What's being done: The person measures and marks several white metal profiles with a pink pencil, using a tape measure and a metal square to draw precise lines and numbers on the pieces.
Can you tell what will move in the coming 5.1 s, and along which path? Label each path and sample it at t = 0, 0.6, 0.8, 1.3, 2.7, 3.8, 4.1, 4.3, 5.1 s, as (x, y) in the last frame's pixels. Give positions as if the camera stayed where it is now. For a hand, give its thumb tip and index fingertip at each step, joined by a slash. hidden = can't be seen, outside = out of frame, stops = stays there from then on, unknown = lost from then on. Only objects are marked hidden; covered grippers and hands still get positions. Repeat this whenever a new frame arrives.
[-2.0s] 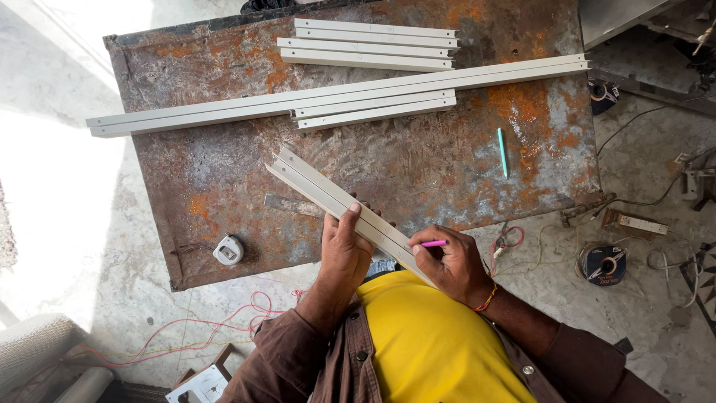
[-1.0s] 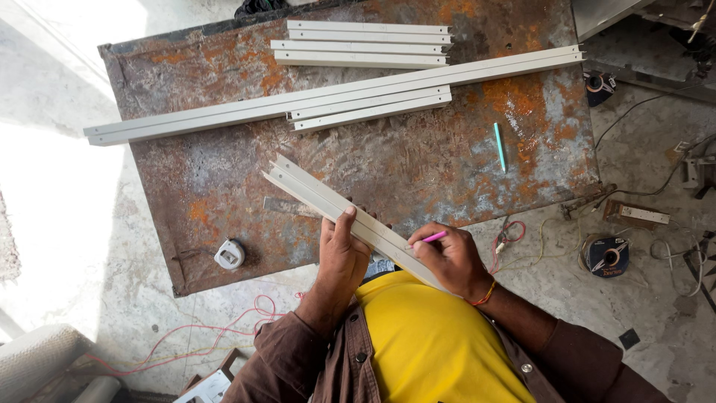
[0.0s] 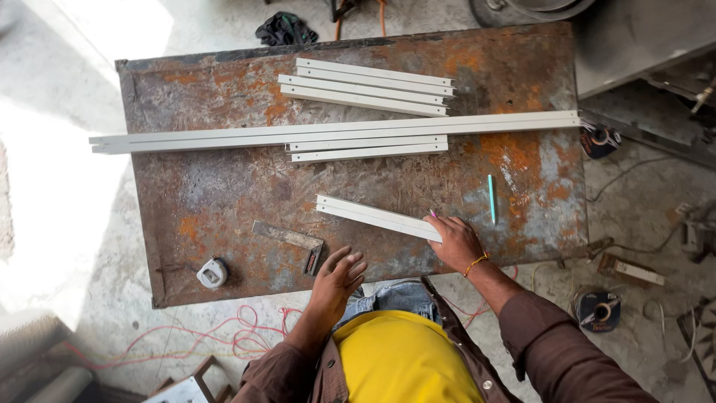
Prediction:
pair of short white metal profiles: (386, 221) (355, 231) (372, 235) (412, 242) (431, 249) stops
pink pencil: (433, 213) (413, 224) (442, 251) (521, 215) (478, 216) (475, 216) (478, 220) (469, 215) (475, 222)
left hand: (347, 259)/(349, 249) (334, 215)/(329, 211) (345, 213)/(340, 198) (391, 225)/(392, 212) (419, 239)/(421, 223) (419, 238)/(421, 224) stops
right hand: (430, 239)/(427, 218) (408, 262)/(405, 228) (425, 277)/(416, 242) (520, 225)/(492, 208) (474, 226)/(469, 212) (469, 227)/(467, 212) (471, 231)/(469, 217) (468, 227)/(465, 212) (476, 234)/(473, 219)

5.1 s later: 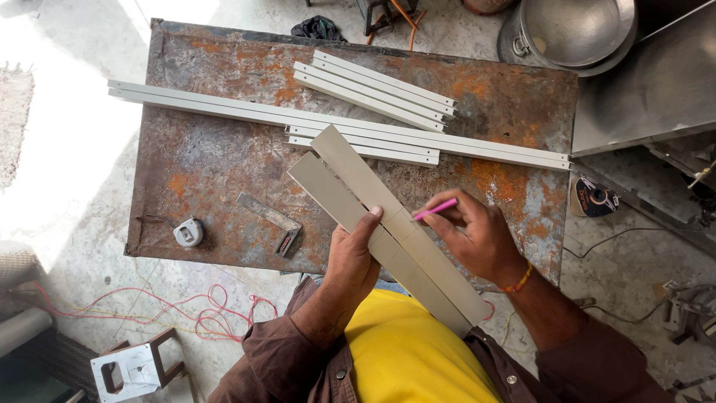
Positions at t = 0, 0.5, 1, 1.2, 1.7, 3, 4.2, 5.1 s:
pink pencil: (434, 210) (441, 219) (452, 237) (448, 231) (461, 209) (427, 206) (438, 217) (451, 238)
right hand: (432, 220)/(434, 209) (437, 230)/(438, 218) (444, 243)/(446, 233) (444, 241)/(445, 232) (461, 216)/(453, 209) (430, 209)/(428, 202) (441, 221)/(440, 212) (450, 235)/(448, 227)

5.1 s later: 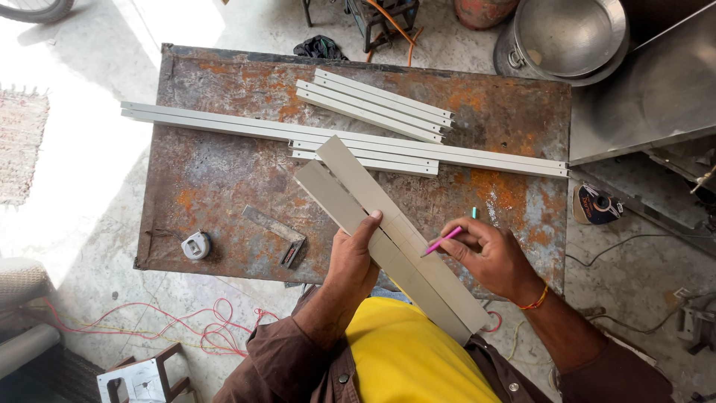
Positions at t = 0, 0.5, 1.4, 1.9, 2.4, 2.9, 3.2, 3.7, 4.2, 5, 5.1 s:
pair of short white metal profiles: (390, 240) (391, 237) (393, 239) (387, 237) (384, 237) (344, 242) (308, 256) (260, 207) (255, 224) (251, 217) (250, 218)
pink pencil: (442, 242) (438, 234) (417, 206) (437, 237) (485, 221) (443, 225) (418, 228) (274, 228) (314, 223) (283, 202) (283, 204)
left hand: (374, 215)/(378, 208) (374, 213)/(379, 209) (377, 215)/(382, 209) (369, 212)/(375, 205) (362, 213)/(368, 204) (274, 199)/(301, 186) (309, 285)/(315, 236) (258, 211)/(279, 201) (241, 206)/(264, 207) (236, 201)/(265, 202) (237, 201)/(265, 202)
right hand: (440, 239)/(438, 231) (442, 239)/(440, 234) (419, 209)/(420, 202) (439, 240)/(438, 233) (488, 218)/(479, 217) (381, 299)/(399, 275) (364, 256)/(364, 252) (258, 222)/(260, 212) (321, 227)/(313, 219) (272, 212)/(279, 201) (272, 214)/(280, 203)

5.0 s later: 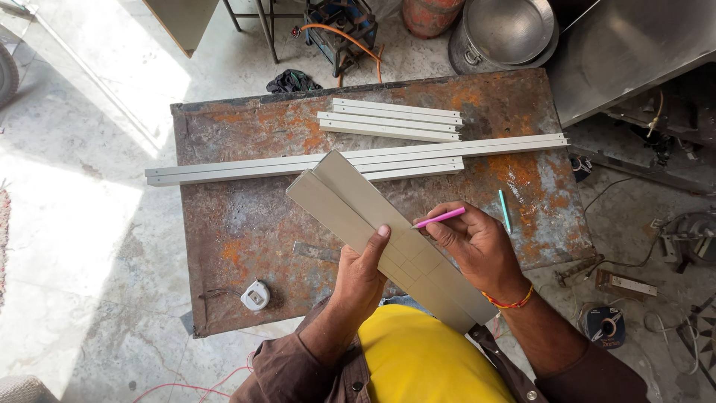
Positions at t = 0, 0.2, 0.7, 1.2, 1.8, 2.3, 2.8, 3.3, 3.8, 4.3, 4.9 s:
pink pencil: (439, 218) (437, 220) (437, 222) (438, 222) (436, 221) (437, 221) (434, 221) (444, 232) (453, 240) (444, 234) (457, 247)
right hand: (433, 230)/(429, 219) (431, 232)/(428, 221) (431, 232)/(428, 221) (430, 233)/(430, 221) (430, 231)/(431, 219) (431, 231)/(431, 221) (431, 232)/(430, 221) (435, 240)/(436, 228) (442, 247)/(442, 237) (437, 244)/(437, 234) (449, 254)/(449, 245)

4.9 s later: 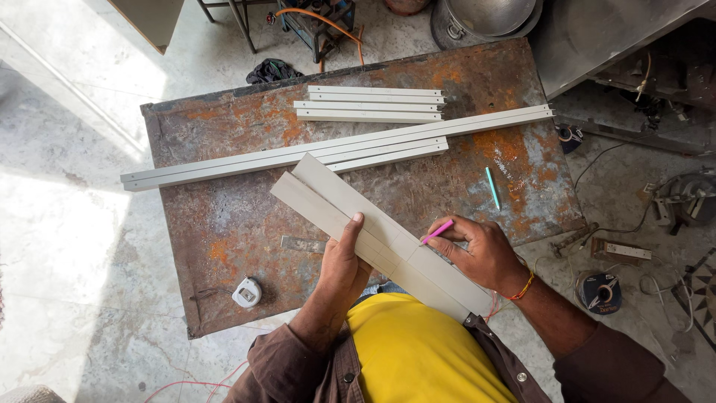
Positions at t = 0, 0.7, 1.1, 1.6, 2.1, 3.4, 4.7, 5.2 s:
pink pencil: (436, 233) (405, 206) (410, 210) (441, 234) (451, 219) (408, 212) (409, 213) (410, 218)
right hand: (428, 241)/(428, 232) (401, 216)/(401, 208) (404, 221)/(405, 213) (436, 245)/(434, 235) (445, 228)/(440, 221) (414, 213)/(408, 208) (416, 213)/(413, 210) (419, 219)/(415, 215)

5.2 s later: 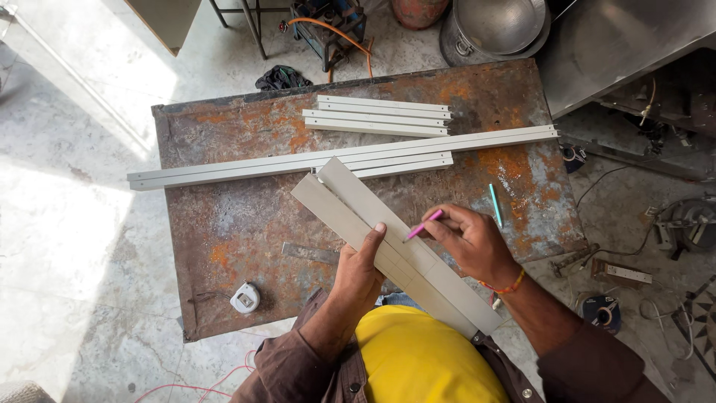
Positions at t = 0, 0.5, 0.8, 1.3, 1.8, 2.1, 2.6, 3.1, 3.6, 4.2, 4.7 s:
pair of short white metal profiles: (394, 249) (392, 249) (393, 248) (392, 249) (400, 253) (405, 251) (424, 253) (408, 244) (409, 255) (400, 112) (388, 108)
pink pencil: (423, 226) (443, 247) (438, 242) (491, 231) (464, 267) (466, 264) hidden hidden hidden hidden hidden
left hand: (377, 228)/(388, 225) (373, 227)/(385, 226) (372, 227)/(384, 226) (366, 228)/(379, 225) (352, 226)/(380, 227) (360, 228)/(386, 228) (385, 229)/(402, 232) (366, 242)/(381, 238) (389, 253)/(385, 255) (361, 334)/(346, 333) (374, 376)/(354, 379)
right hand: (432, 228)/(427, 224) (445, 245)/(442, 243) (442, 241)/(438, 237) (497, 225)/(487, 222) (446, 284)/(435, 256) (450, 279)/(437, 250) (478, 286)/(447, 250) (478, 269)/(455, 239) (477, 271)/(458, 245) (439, 135)/(438, 116) (422, 117)/(415, 103)

